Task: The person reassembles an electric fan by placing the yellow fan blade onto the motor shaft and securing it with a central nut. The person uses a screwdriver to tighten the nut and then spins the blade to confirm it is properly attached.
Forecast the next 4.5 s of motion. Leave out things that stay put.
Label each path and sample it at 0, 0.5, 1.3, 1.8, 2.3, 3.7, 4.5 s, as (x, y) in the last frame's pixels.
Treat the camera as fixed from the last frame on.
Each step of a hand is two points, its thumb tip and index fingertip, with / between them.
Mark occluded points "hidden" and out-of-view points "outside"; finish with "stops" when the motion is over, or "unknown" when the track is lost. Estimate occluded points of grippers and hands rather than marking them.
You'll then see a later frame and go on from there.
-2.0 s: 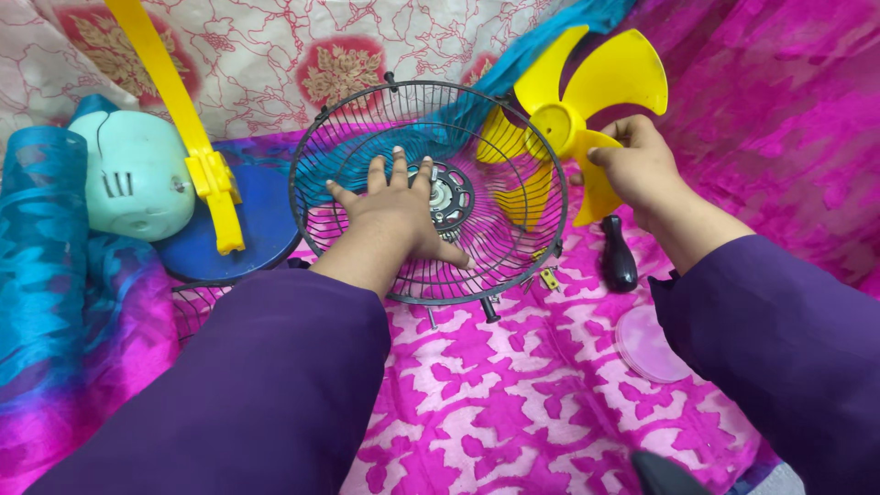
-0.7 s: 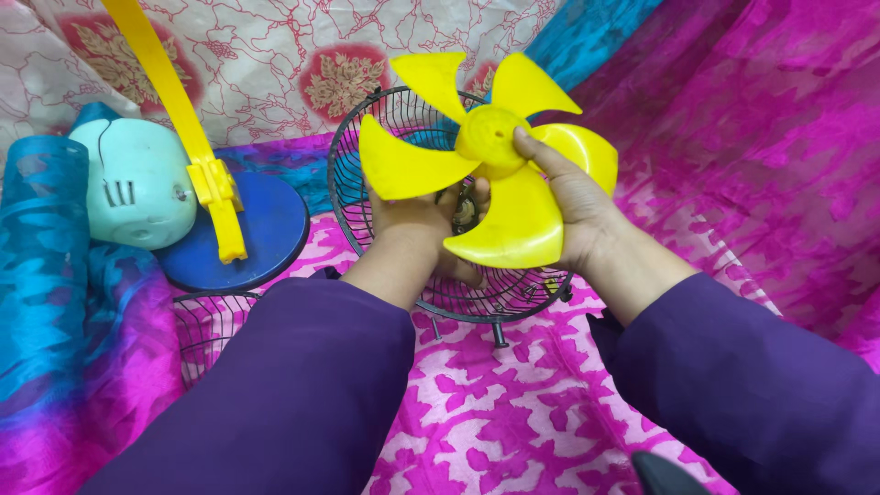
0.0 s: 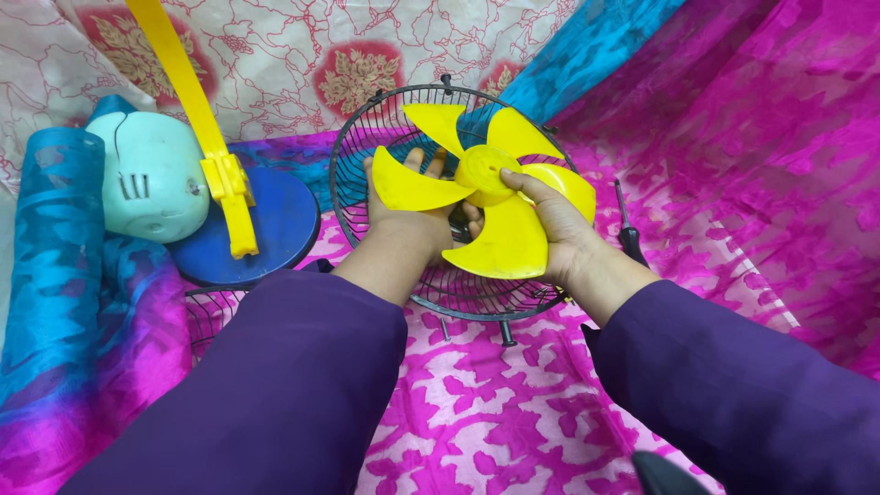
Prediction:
yellow five-blade fan propeller: (487, 175) (492, 172) (493, 176) (483, 172) (475, 173) (463, 173) (472, 186)
left hand: (440, 196)/(441, 161) (478, 251)/(459, 177) (481, 255)/(459, 187) (473, 244)/(457, 175) (467, 222)/(464, 171) (463, 238)/(456, 179) (353, 184)/(312, 140)
right hand: (502, 169)/(469, 186) (514, 167)/(476, 181) (511, 173)/(478, 186) (501, 169)/(467, 182) (494, 168)/(466, 180) (477, 207)/(450, 156) (478, 223)/(458, 168)

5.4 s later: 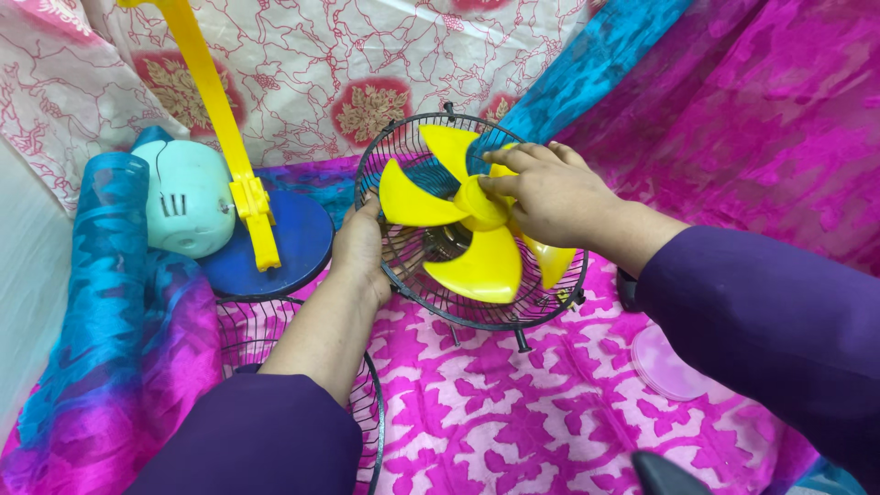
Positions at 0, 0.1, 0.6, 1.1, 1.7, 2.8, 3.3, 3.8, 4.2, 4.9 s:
yellow five-blade fan propeller: (483, 202) (483, 204) (485, 199) (486, 200) (483, 202) (475, 205) (466, 213) stops
left hand: (373, 195)/(385, 189) (370, 193)/(382, 186) (369, 188)/(380, 186) (370, 190)/(382, 189) (364, 196)/(378, 189) (363, 204)/(369, 197) (368, 202)/(372, 194) (365, 216)/(374, 207) (360, 211)/(370, 203) (363, 208)/(374, 205)
right hand: (513, 212)/(480, 186) (526, 214)/(497, 201) (535, 202)/(495, 190) (527, 204)/(477, 195) (495, 237)/(519, 203) (458, 225)/(486, 181) (476, 243)/(444, 188) (480, 249)/(434, 203) (464, 222)/(463, 192) (493, 250)/(444, 196)

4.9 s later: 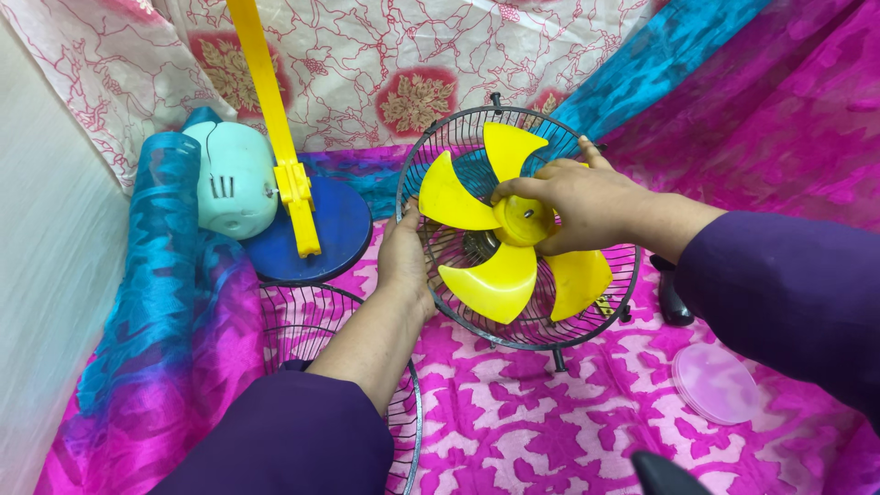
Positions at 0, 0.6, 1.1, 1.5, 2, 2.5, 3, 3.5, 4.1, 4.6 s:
yellow five-blade fan propeller: (523, 217) (526, 220) (523, 222) (521, 221) (531, 231) (533, 231) (511, 235) (497, 207) (514, 215) (532, 219)
black wire fan grille with motor: (518, 228) (522, 231) (520, 232) (522, 236) (530, 243) (530, 244) (516, 249) (504, 225) (516, 231) (527, 231)
left hand: (412, 203)/(422, 201) (415, 201)/(421, 195) (410, 207)/(420, 194) (404, 214)/(415, 207) (414, 210)/(420, 212) (423, 190)/(443, 188) (402, 197)/(403, 196) (388, 216)/(405, 217) (397, 211)/(408, 214) (421, 200)/(419, 202)
right hand: (542, 255)/(495, 196) (515, 222)/(540, 193) (533, 219)/(531, 214) (528, 217)/(529, 221) (538, 216)/(534, 230) (541, 230)/(540, 237) (518, 239)/(541, 240) (554, 202)/(562, 202) (559, 208)/(539, 234) (547, 213)/(540, 245)

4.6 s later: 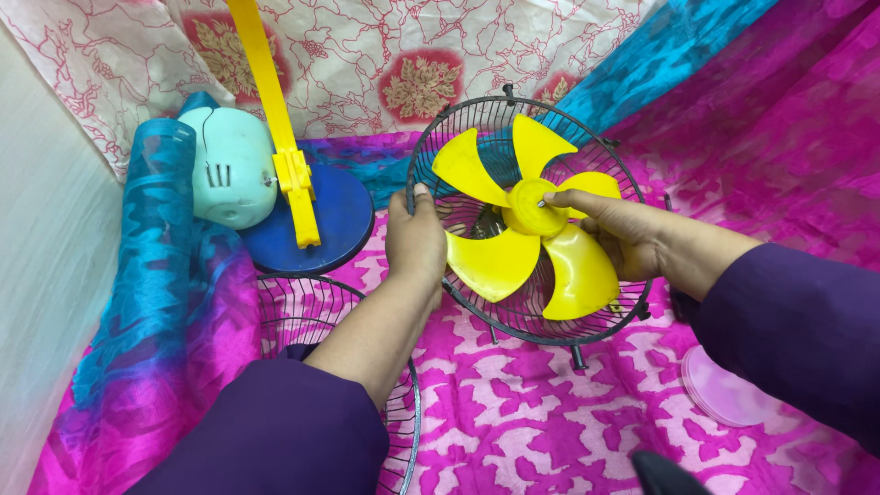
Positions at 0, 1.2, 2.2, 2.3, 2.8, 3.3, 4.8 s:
yellow five-blade fan propeller: (535, 208) (514, 202) (520, 201) (522, 201) (523, 199) (534, 197) (531, 198)
black wire fan grille with motor: (529, 220) (510, 213) (515, 212) (515, 212) (515, 212) (526, 206) (519, 208)
left hand: (419, 187)/(418, 189) (458, 233)/(441, 181) (535, 200)/(480, 193) (537, 203)/(479, 196) (527, 218)/(483, 193) (513, 219)/(501, 187) (526, 191)/(527, 189)
right hand: (551, 201)/(543, 234) (520, 196)/(532, 213) (532, 198)/(525, 212) (531, 199)/(523, 215) (529, 201)/(529, 220) (553, 227)/(564, 160) (571, 211)/(579, 158)

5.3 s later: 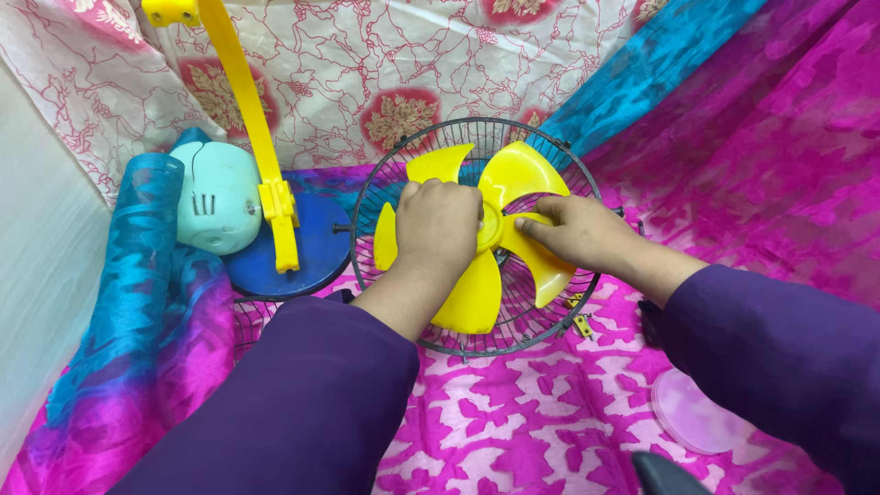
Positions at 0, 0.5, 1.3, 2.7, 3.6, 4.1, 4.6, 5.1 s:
yellow five-blade fan propeller: (476, 227) (480, 229) (501, 227) (503, 236) (503, 230) (502, 230) (506, 222) (470, 208)
black wire fan grille with motor: (477, 237) (477, 238) (496, 238) (493, 246) (491, 242) (496, 240) (494, 227) (470, 223)
left hand: (469, 216)/(466, 217) (503, 258)/(489, 190) (521, 250)/(530, 207) (522, 230)/(490, 187) (513, 221)/(496, 200) (511, 232)/(499, 197) (511, 208)/(498, 203) (468, 201)/(459, 199)
right hand: (522, 230)/(537, 214) (546, 236)/(548, 210) (515, 220)/(516, 234) (515, 239)/(513, 243) (551, 228)/(535, 169) (569, 201)/(559, 204) (571, 259)/(567, 199) (476, 318)/(461, 276)

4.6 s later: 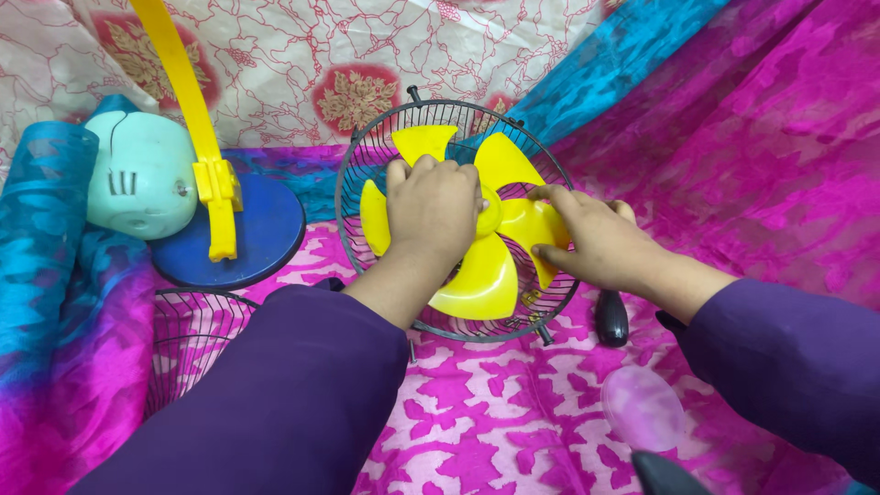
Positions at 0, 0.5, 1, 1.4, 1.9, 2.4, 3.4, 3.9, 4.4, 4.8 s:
yellow five-blade fan propeller: (473, 214) (435, 199) (446, 202) (477, 219) (480, 217) (481, 214) (472, 211) (471, 212) stops
black wire fan grille with motor: (461, 220) (435, 215) (447, 217) (476, 227) (481, 225) (476, 223) stops
left hand: (478, 200)/(465, 195) (434, 191)/(424, 189) (444, 198)/(444, 190) (488, 217)/(489, 213) (496, 233)/(490, 177) (491, 245)/(501, 176) (477, 203)/(469, 197) (484, 205)/(480, 202) (479, 189)/(479, 196) (475, 190)/(474, 198)
right hand: (538, 255)/(536, 193) (439, 317)/(424, 272) (493, 243)/(500, 198) (505, 214)/(495, 233) (503, 203)/(494, 228) (493, 208)/(488, 226) (490, 206)/(481, 228) (501, 214)/(503, 225) (518, 238)/(523, 190) (499, 265)/(515, 263)

